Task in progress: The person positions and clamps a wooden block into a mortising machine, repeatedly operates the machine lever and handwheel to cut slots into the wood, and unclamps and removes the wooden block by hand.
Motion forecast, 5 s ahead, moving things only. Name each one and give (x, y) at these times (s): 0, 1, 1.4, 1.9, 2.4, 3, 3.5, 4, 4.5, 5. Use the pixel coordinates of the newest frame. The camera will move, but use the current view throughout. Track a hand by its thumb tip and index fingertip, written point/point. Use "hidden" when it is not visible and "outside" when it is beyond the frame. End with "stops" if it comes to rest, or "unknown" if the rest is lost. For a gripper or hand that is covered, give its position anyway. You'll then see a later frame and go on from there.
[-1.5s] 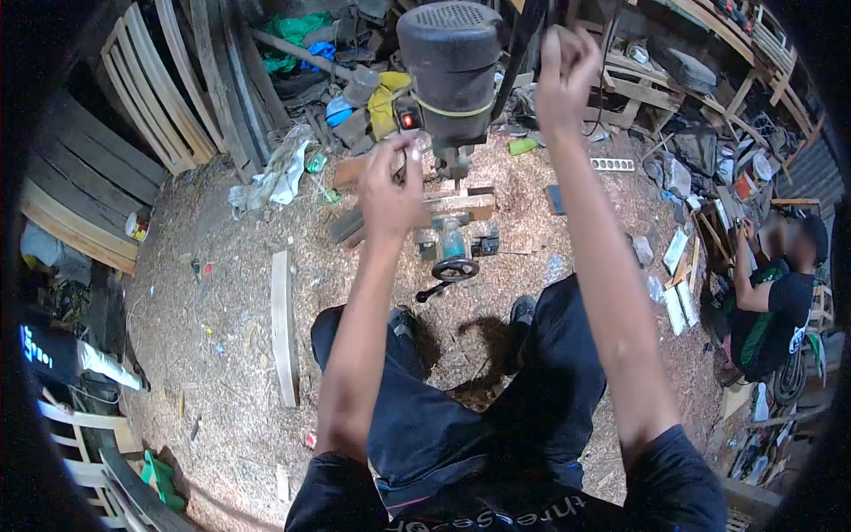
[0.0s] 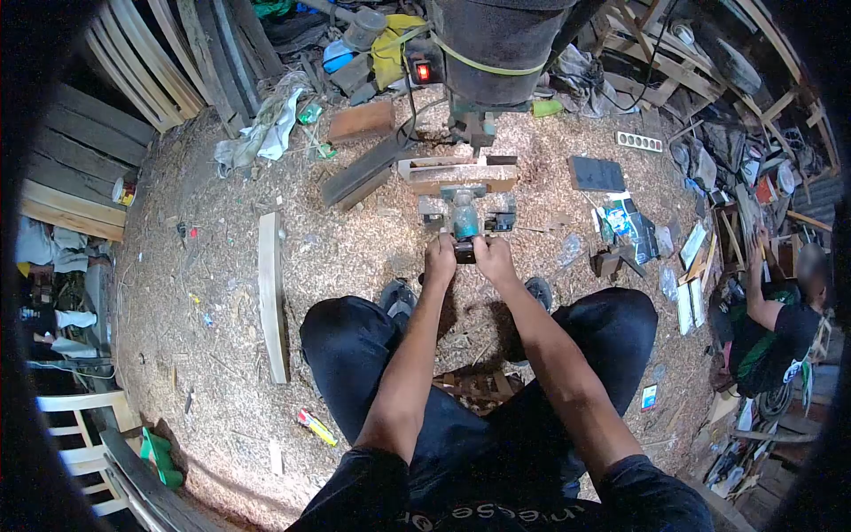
teal machine lever with black grip: (577, 19) (577, 19) (577, 19) (577, 19) (577, 19) outside (579, 111) (586, 134) (558, 172) (544, 181)
black spoked handwheel: (464, 250) (470, 256) (476, 257) (485, 263) stops
metal crank handle with black ball knob: hidden (450, 271) (458, 273) (486, 276) stops
left hand: (443, 232)/(453, 244) (452, 276)/(443, 271) (466, 279)/(459, 269) (484, 274)/(478, 266) (519, 38)/outside outside (542, 92)/outside (516, 162)/(508, 81) (485, 262)/(478, 223) (490, 261)/(484, 225)
right hand: (473, 236)/(479, 249) (486, 259)/(493, 251) (493, 263)/(493, 249) (518, 249)/(514, 238) (621, 39)/(637, 17) unknown

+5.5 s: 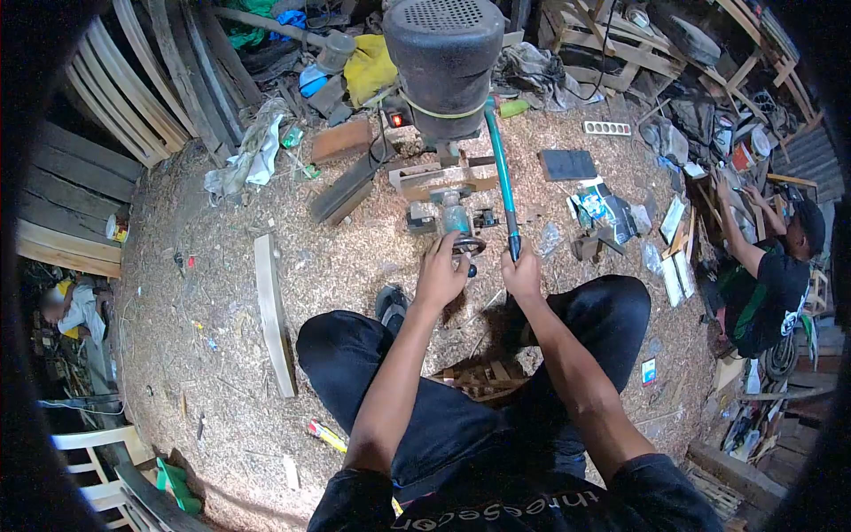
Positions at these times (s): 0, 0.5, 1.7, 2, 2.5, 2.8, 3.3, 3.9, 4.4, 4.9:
teal machine lever with black grip: (504, 177) (506, 174) (528, 36) (510, 55) stops
left hand: (464, 257)/(456, 232) (459, 258)/(452, 232) (425, 232)/(415, 210) (434, 249)/(428, 232) (438, 243)/(442, 241) (445, 243)/(448, 241) (446, 246)/(445, 246) (430, 243)/(440, 243) (436, 246)/(438, 246) (447, 246)/(446, 240)
right hand: (508, 252)/(515, 249) (516, 253)/(521, 251) outside (520, 117)/(534, 114) (465, 270)/(484, 240) (467, 247)/(474, 237) (472, 226)/(470, 237) (470, 257)/(482, 257) (461, 259)/(471, 260) (467, 257)/(473, 262)

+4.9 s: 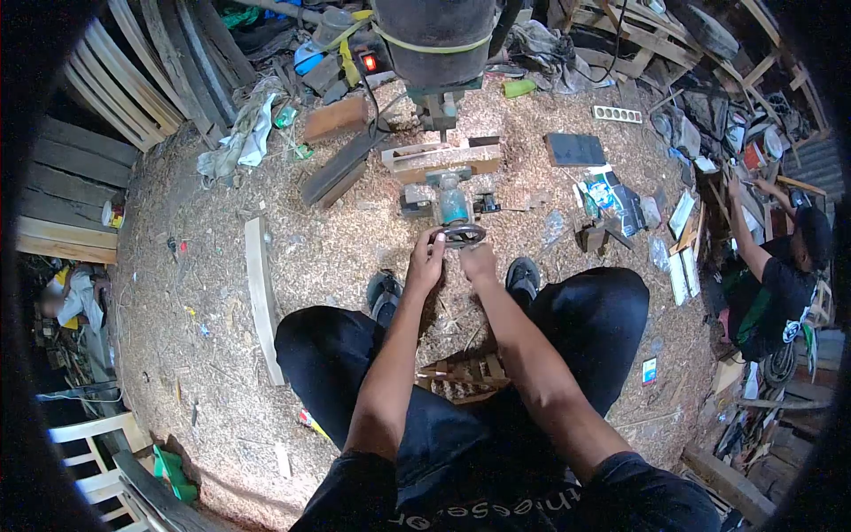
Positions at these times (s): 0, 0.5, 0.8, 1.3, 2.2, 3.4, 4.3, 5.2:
teal machine lever with black grip: (507, 20) (507, 20) (507, 20) (507, 20) (507, 20) (526, 93) (507, 159) (526, 111)
metal crank handle with black ball knob: (472, 250) (482, 249) (482, 247) (495, 250) (488, 251) stops
left hand: (441, 235)/(440, 227) (449, 236)/(448, 230) (451, 233)/(450, 224) (454, 237)/(453, 223) (448, 197)/(443, 172) (479, 73)/outside (453, 211)/(444, 174) (447, 238)/(437, 203)
right hand: (464, 246)/(470, 251) (486, 252)/(488, 259) (490, 244)/(496, 252) (509, 253)/(528, 244) (521, 161)/(532, 143) (545, 90)/(571, 91) (508, 235)/(519, 242) (568, 167)/(568, 170)

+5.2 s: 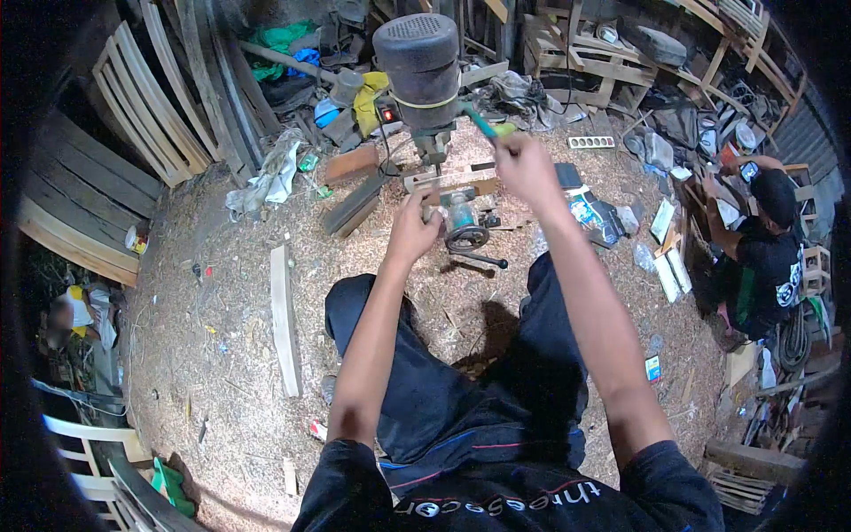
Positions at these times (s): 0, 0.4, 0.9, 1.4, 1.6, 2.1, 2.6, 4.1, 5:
teal machine lever with black grip: (484, 128) (477, 49) (461, 56) stops
black spoked handwheel: (467, 239) (467, 239) (467, 239) (472, 234) (471, 234) (454, 234) (452, 239) (446, 243) (436, 238)
metal crank handle with black ball knob: (481, 258) (481, 258) (481, 258) (482, 257) (482, 259) (458, 252) (458, 259) (427, 262) (419, 264)
left hand: (437, 212)/(429, 190) (444, 223)/(436, 208) (446, 232)/(439, 220) (466, 226)/(465, 220) (467, 228)/(465, 222) (440, 222)/(445, 226) (441, 238)/(432, 230) (422, 274)/(418, 250) (409, 276)/(411, 269)
right hand: (498, 142)/(502, 147) (496, 16)/(490, 18) (487, 229)/(496, 232) (489, 253)/(504, 250) (489, 254)/(497, 263) (469, 229)/(468, 252) (480, 236)/(465, 256) (474, 225)/(471, 238) (448, 235)/(456, 234)

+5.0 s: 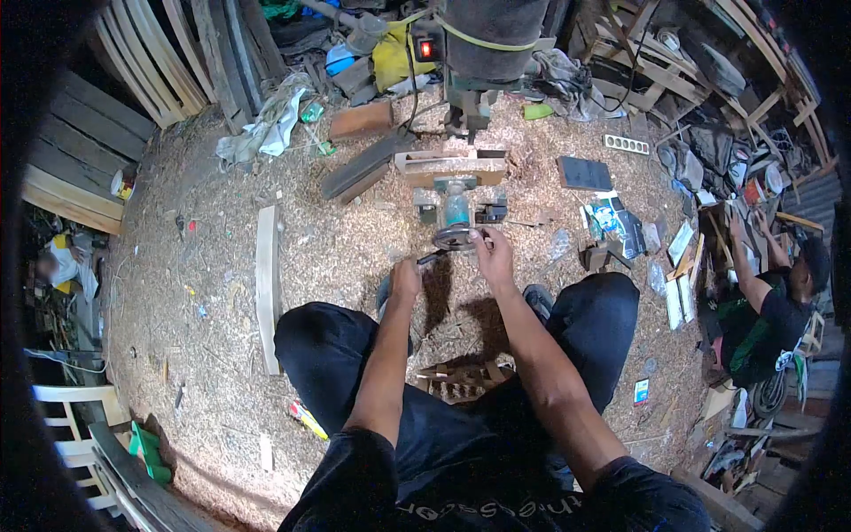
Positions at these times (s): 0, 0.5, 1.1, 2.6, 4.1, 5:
teal machine lever with black grip: (529, 26) (529, 26) (529, 26) (566, 99) (549, 153) (533, 180)
left hand: (416, 269)/(418, 260) (420, 260)/(415, 251) (415, 88)/(401, 68) (446, 37)/(452, 32) (477, 207)/(478, 197) (494, 220)/(493, 210)
right hand: (472, 234)/(479, 232) (471, 233)/(478, 230) (555, 97)/(567, 82) (634, 95)/(613, 109) (568, 218)/(572, 224) (535, 246)/(540, 237)

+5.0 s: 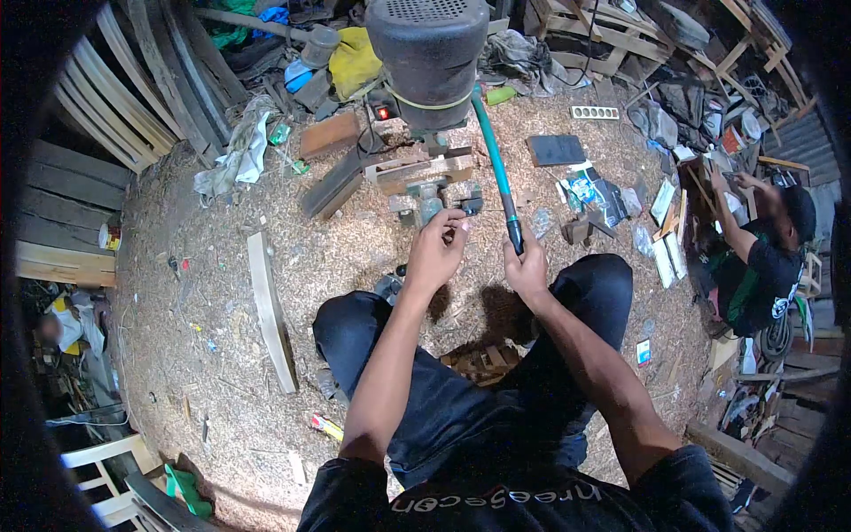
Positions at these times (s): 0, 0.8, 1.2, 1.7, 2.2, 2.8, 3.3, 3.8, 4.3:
teal machine lever with black grip: (500, 173) (504, 161) (512, 102) (504, 20) (497, 19) (497, 19) (497, 19) (497, 19) (509, 3)
black spoked handwheel: (444, 234) (444, 234) (444, 234) (444, 234) (444, 234) (435, 241) (443, 245) (456, 271) (456, 271)
metal crank handle with black ball knob: (404, 269) (404, 269) (404, 269) (404, 269) (420, 260) (421, 260) (430, 260) (438, 296) (438, 296)
left hand: (464, 226)/(462, 216) (408, 205)/(406, 196) (400, 198)/(397, 191) (407, 195)/(402, 190) (406, 239)/(402, 236) (414, 272)/(408, 266) (426, 265)/(419, 261) (411, 61)/(401, 46) (431, 26)/outside
right hand: (508, 241)/(512, 231) (518, 229)/(525, 219) (544, 128)/(545, 113) outside (501, 149)/(517, 132) (455, 239)/(448, 223) (460, 238)/(456, 224) (526, 12)/outside outside

